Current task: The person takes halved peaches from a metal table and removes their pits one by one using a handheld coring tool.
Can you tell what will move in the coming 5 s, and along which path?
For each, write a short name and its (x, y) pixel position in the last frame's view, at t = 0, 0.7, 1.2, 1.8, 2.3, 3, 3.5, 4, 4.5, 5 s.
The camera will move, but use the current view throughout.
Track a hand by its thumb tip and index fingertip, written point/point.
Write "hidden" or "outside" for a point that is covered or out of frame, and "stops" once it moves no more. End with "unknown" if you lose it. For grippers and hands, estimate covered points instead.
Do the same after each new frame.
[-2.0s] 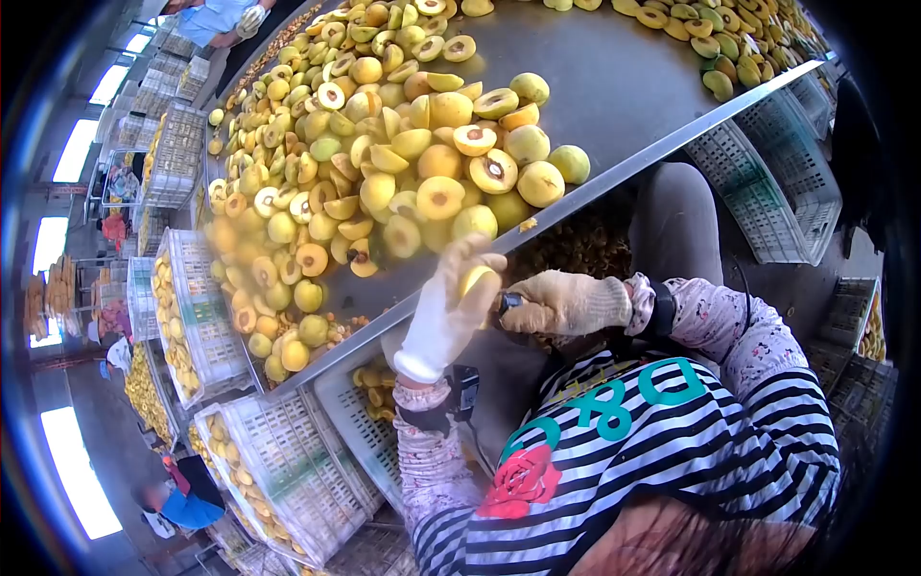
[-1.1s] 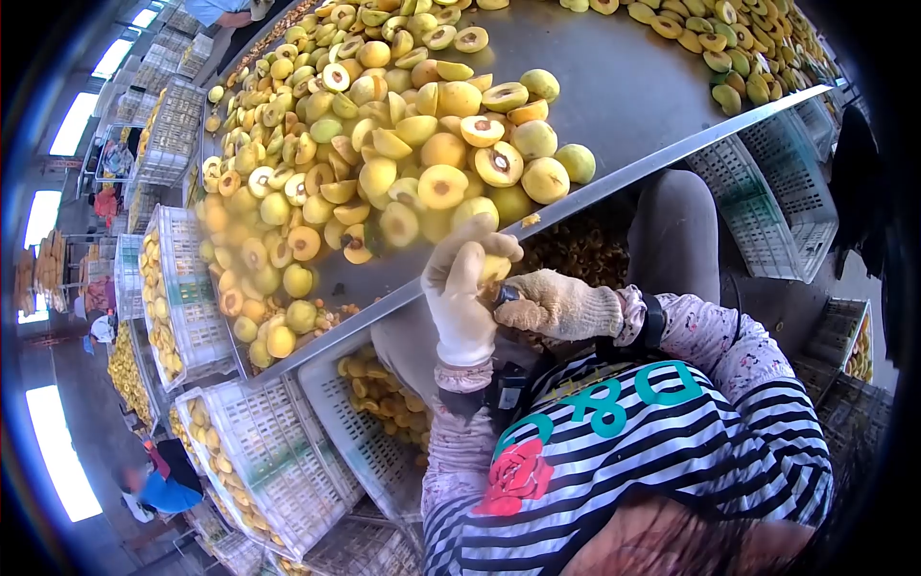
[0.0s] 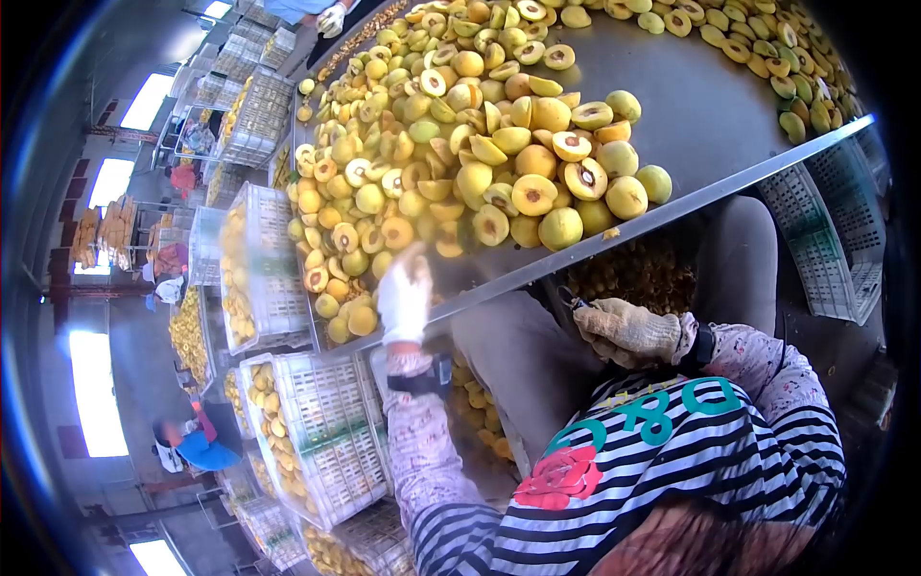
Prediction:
metal coring tool with dark handle: (576, 304) (617, 255) (611, 274) (593, 301) (596, 308) (604, 304) (605, 340) (596, 314) (614, 301) (588, 305)
yellow peach half: (491, 225) (590, 288) (568, 273) (576, 285) (587, 284) (590, 286) (573, 286) (494, 333) hidden hidden
yellow-green peach half: hidden (506, 248) (506, 248) (506, 248) (506, 248) (506, 248) (506, 248) (506, 248) (502, 236) (559, 289)
left hand: (424, 261)/(417, 247) (557, 270)/(565, 258) (542, 261)/(561, 237) (545, 264)/(570, 250) (570, 260)/(593, 246) (566, 252)/(600, 250) (547, 247)/(580, 239) (494, 308)/(510, 300) (516, 235)/(507, 214) (513, 265)/(540, 236)
right hand: (578, 315)/(597, 341) (602, 282)/(611, 301) (599, 293)/(602, 307) (583, 321)/(582, 305) (591, 322)/(602, 348) (598, 318)/(616, 345) (599, 362)/(610, 364) (604, 336)/(626, 348) (611, 316)/(622, 331) (585, 320)/(590, 342)

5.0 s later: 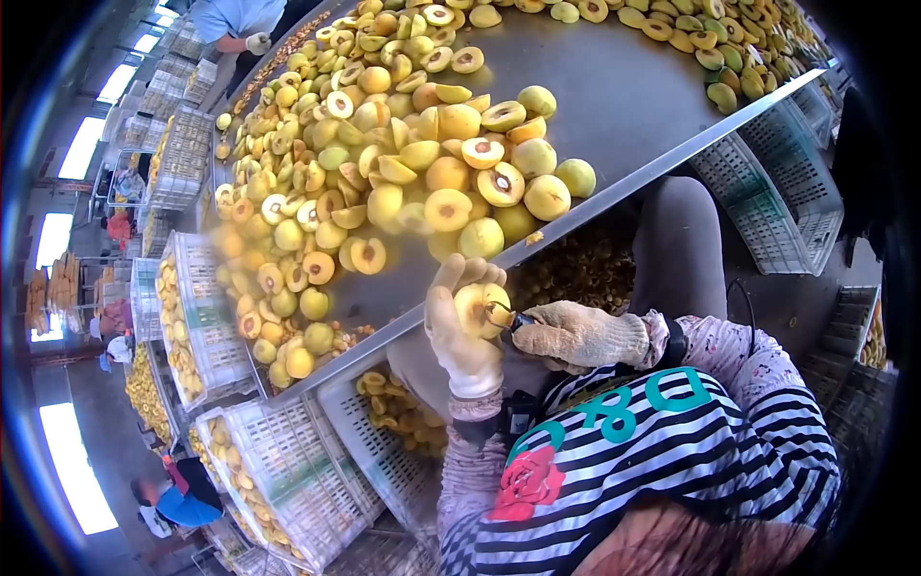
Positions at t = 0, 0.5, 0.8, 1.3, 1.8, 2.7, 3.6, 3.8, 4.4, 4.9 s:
metal coring tool with dark handle: (517, 320) (510, 329) (525, 329) (548, 308) (545, 358) (521, 320) (527, 301) (513, 308) (513, 325) (518, 326)
yellow-green peach half: (482, 310) (487, 312) (514, 306) (533, 289) (531, 309) hidden hidden hidden hidden hidden
yellow peach half: hidden hidden hidden hidden hidden hidden (394, 259) (465, 312) (484, 328) (485, 326)
left hand: (429, 293)/(454, 256) (449, 290)/(461, 252) (501, 281)/(525, 251) (505, 250)/(519, 221) (500, 267)/(523, 230) (486, 320)/(488, 301) (400, 255)/(385, 239) (441, 289)/(459, 274) (432, 311)/(479, 292) (453, 289)/(481, 258)
right hand: (515, 337)/(526, 356) (500, 349)/(500, 352) (530, 336)/(557, 364) (547, 323)/(576, 349) (545, 367)/(583, 378) (523, 341)/(541, 327) (541, 313)/(541, 304) (520, 330)/(514, 315) (511, 345)/(515, 338) (516, 350)/(515, 346)

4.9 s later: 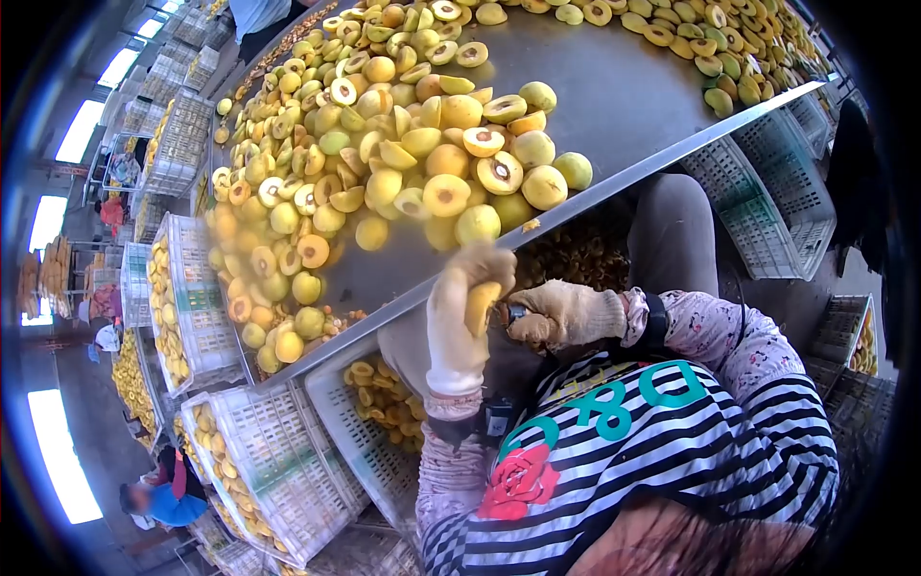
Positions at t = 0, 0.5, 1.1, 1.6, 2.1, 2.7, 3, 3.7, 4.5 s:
metal coring tool with dark handle: (514, 310) (514, 318) (512, 306) (544, 253) (529, 287) (499, 302) (493, 308) (517, 314) (531, 286)
yellow peach half: (482, 305) (508, 294) (435, 335) hidden hidden hidden hidden hidden hidden
yellow peach half: (373, 233) (373, 233) (373, 233) (373, 233) (424, 262) (477, 289) (479, 289) (445, 327) hidden
left hand: (452, 266)/(480, 239) (486, 268)/(496, 236) (404, 306)/(431, 284) (395, 256)/(403, 263) (398, 246)/(416, 225) (439, 268)/(471, 256) (461, 266)/(476, 249) (418, 299)/(440, 278) (454, 246)/(417, 207)
right hand: (511, 333)/(509, 331) (527, 313)/(545, 353) (513, 326)/(521, 331) (542, 271)/(539, 271) (534, 302)/(533, 309) (491, 321)/(495, 320) (497, 319)/(513, 345) (530, 321)/(556, 346) (533, 301)/(556, 323)

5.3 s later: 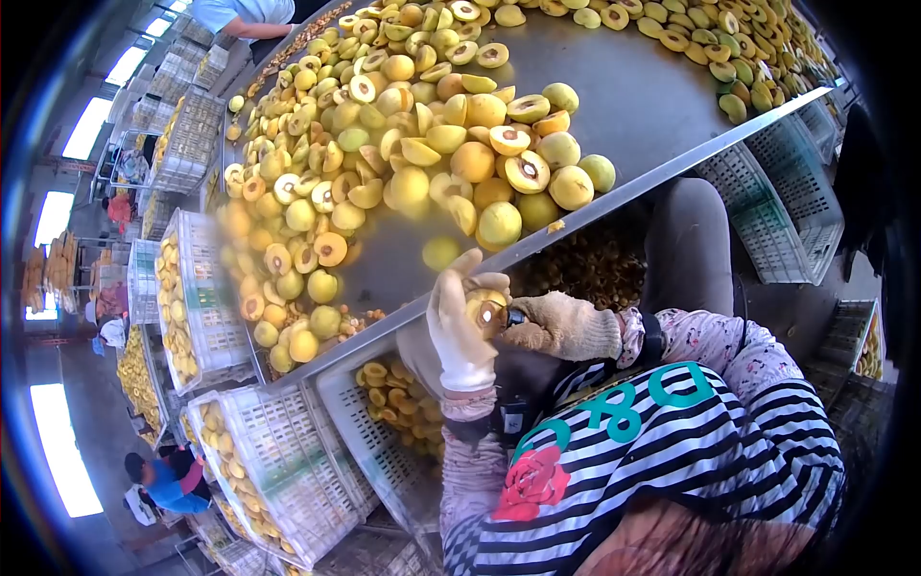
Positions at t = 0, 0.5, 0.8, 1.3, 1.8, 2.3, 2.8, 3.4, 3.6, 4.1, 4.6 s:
metal coring tool with dark handle: (512, 315) (517, 309) (525, 305) (524, 314) (527, 312) (528, 326) (535, 315) (526, 307) (516, 315) (544, 314) (548, 319)
yellow-orange peach half: (485, 311) (497, 298) (498, 305) (506, 302) (512, 302) (517, 315) (519, 301) (514, 285) (515, 287) (505, 281) hidden
left hand: (452, 276)/(477, 260) (468, 254)/(490, 248) (444, 284)/(465, 248) (472, 275)/(487, 248) (500, 261)/(518, 249) (509, 282)/(516, 268) (500, 265)/(514, 244) (508, 243)/(531, 233) (497, 250)/(525, 232) (471, 240)/(482, 213) (395, 361)/(380, 347)
right hand: (503, 338)/(502, 319) (507, 333)/(511, 335) (517, 327)/(516, 328) (519, 342)/(509, 331) (524, 337)/(516, 334) (522, 351)/(518, 344) (525, 335)/(533, 351) (517, 321)/(538, 340) (532, 310)/(557, 349) (561, 301)/(582, 347) (551, 339)/(556, 341)

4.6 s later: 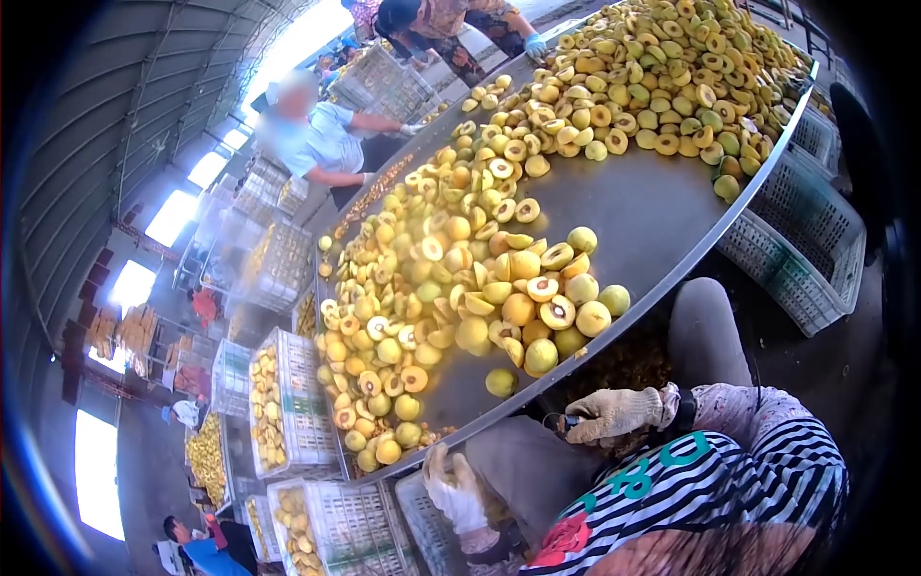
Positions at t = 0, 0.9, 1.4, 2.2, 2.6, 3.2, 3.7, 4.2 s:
metal coring tool with dark handle: (567, 422) (612, 160) (618, 113) (630, 75) (637, 247) (609, 417) (608, 411) (608, 408)
left hand: (460, 459)/(448, 448) (485, 418)/(481, 408) (493, 396)/(490, 392) stops
right hand: (568, 435)/(577, 438) (602, 166)/(605, 190) (609, 111)/(615, 133) (627, 75)/(635, 97) (628, 269)/(648, 290) (611, 444)/(615, 431) (610, 434)/(612, 421) (607, 432)/(609, 418)

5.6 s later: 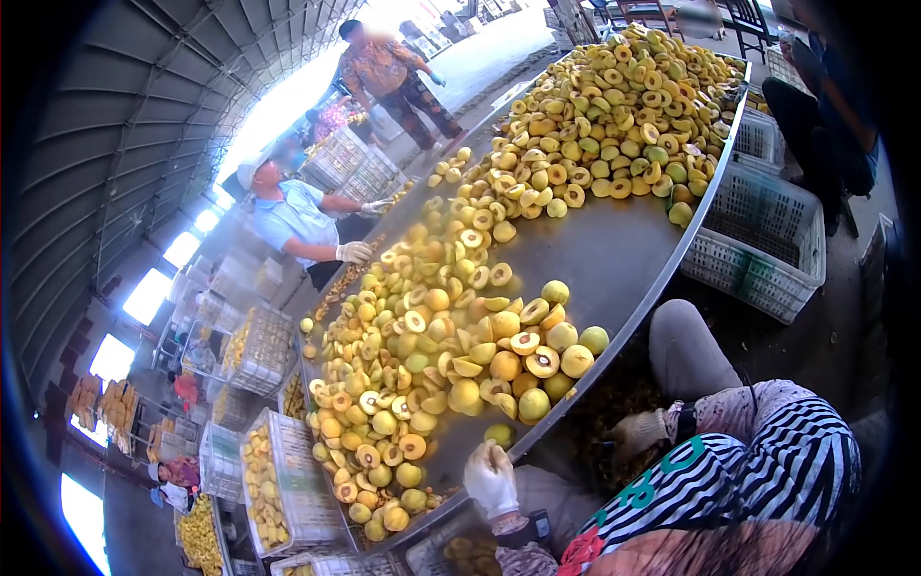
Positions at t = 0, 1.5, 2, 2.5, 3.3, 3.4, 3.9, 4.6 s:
left hand: (496, 448)/(492, 445) (462, 375)/(457, 365) (425, 345)/(403, 333) (461, 355)/(447, 351) (373, 394)/(350, 391) (370, 403)/(349, 406) (442, 373)/(429, 359) (451, 432)/(427, 415)
right hand: (612, 463)/(610, 449) (608, 461)/(610, 456) (605, 464)/(600, 459) (601, 462)/(600, 459) (603, 464)/(603, 458) (599, 464)/(597, 458) (596, 466)/(594, 461) (610, 452)/(610, 448)

